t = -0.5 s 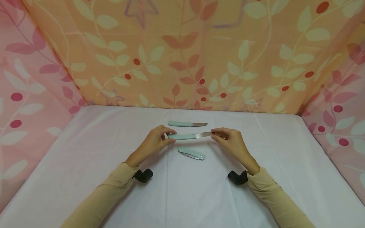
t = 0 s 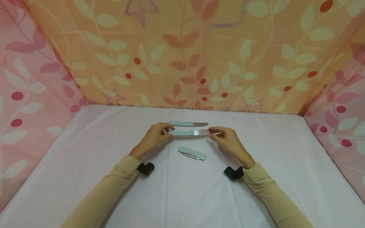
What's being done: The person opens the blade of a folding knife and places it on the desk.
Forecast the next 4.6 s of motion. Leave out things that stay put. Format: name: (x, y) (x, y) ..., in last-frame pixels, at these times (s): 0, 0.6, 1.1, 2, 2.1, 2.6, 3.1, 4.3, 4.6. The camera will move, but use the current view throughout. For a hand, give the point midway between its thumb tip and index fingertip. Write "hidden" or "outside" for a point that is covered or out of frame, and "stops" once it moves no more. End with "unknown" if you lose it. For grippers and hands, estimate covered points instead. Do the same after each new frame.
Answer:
mint green folding knife: (193, 153) (193, 153) (193, 153) (193, 153) (193, 153) (193, 159) (193, 162) (194, 166) (195, 166)
left hand: (173, 134) (172, 134) (171, 134) (180, 149) (180, 150) (180, 158) (181, 158) (182, 162) (183, 163)
right hand: (209, 133) (207, 135) (207, 138) (203, 152) (203, 154) (202, 163) (202, 167) (205, 170) (206, 169)

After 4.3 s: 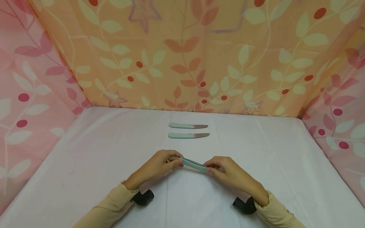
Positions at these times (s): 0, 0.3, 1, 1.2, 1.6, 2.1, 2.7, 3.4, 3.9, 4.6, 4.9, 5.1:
mint green folding knife: (194, 165) (195, 165) (202, 177) (203, 180) (203, 180) (203, 178) (205, 178) (204, 180) (204, 182) (204, 187) stops
left hand: (183, 163) (184, 164) (191, 173) (192, 176) (193, 178) (192, 177) (191, 177) (193, 178) (193, 180) (195, 185) stops
right hand: (205, 170) (206, 169) (199, 174) (199, 176) (200, 177) (201, 173) (205, 169) (202, 170) (199, 171) (197, 175) stops

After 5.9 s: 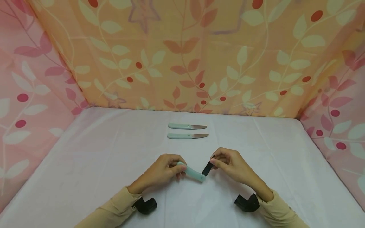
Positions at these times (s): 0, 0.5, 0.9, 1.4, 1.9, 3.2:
mint green folding knife: (197, 175) (196, 168) (194, 163) (193, 156) (193, 152) (189, 148)
left hand: (187, 170) (184, 164) (182, 159) (178, 152) (178, 150) (172, 146)
right hand: (210, 163) (214, 159) (216, 157) (217, 157) (216, 158) (210, 147)

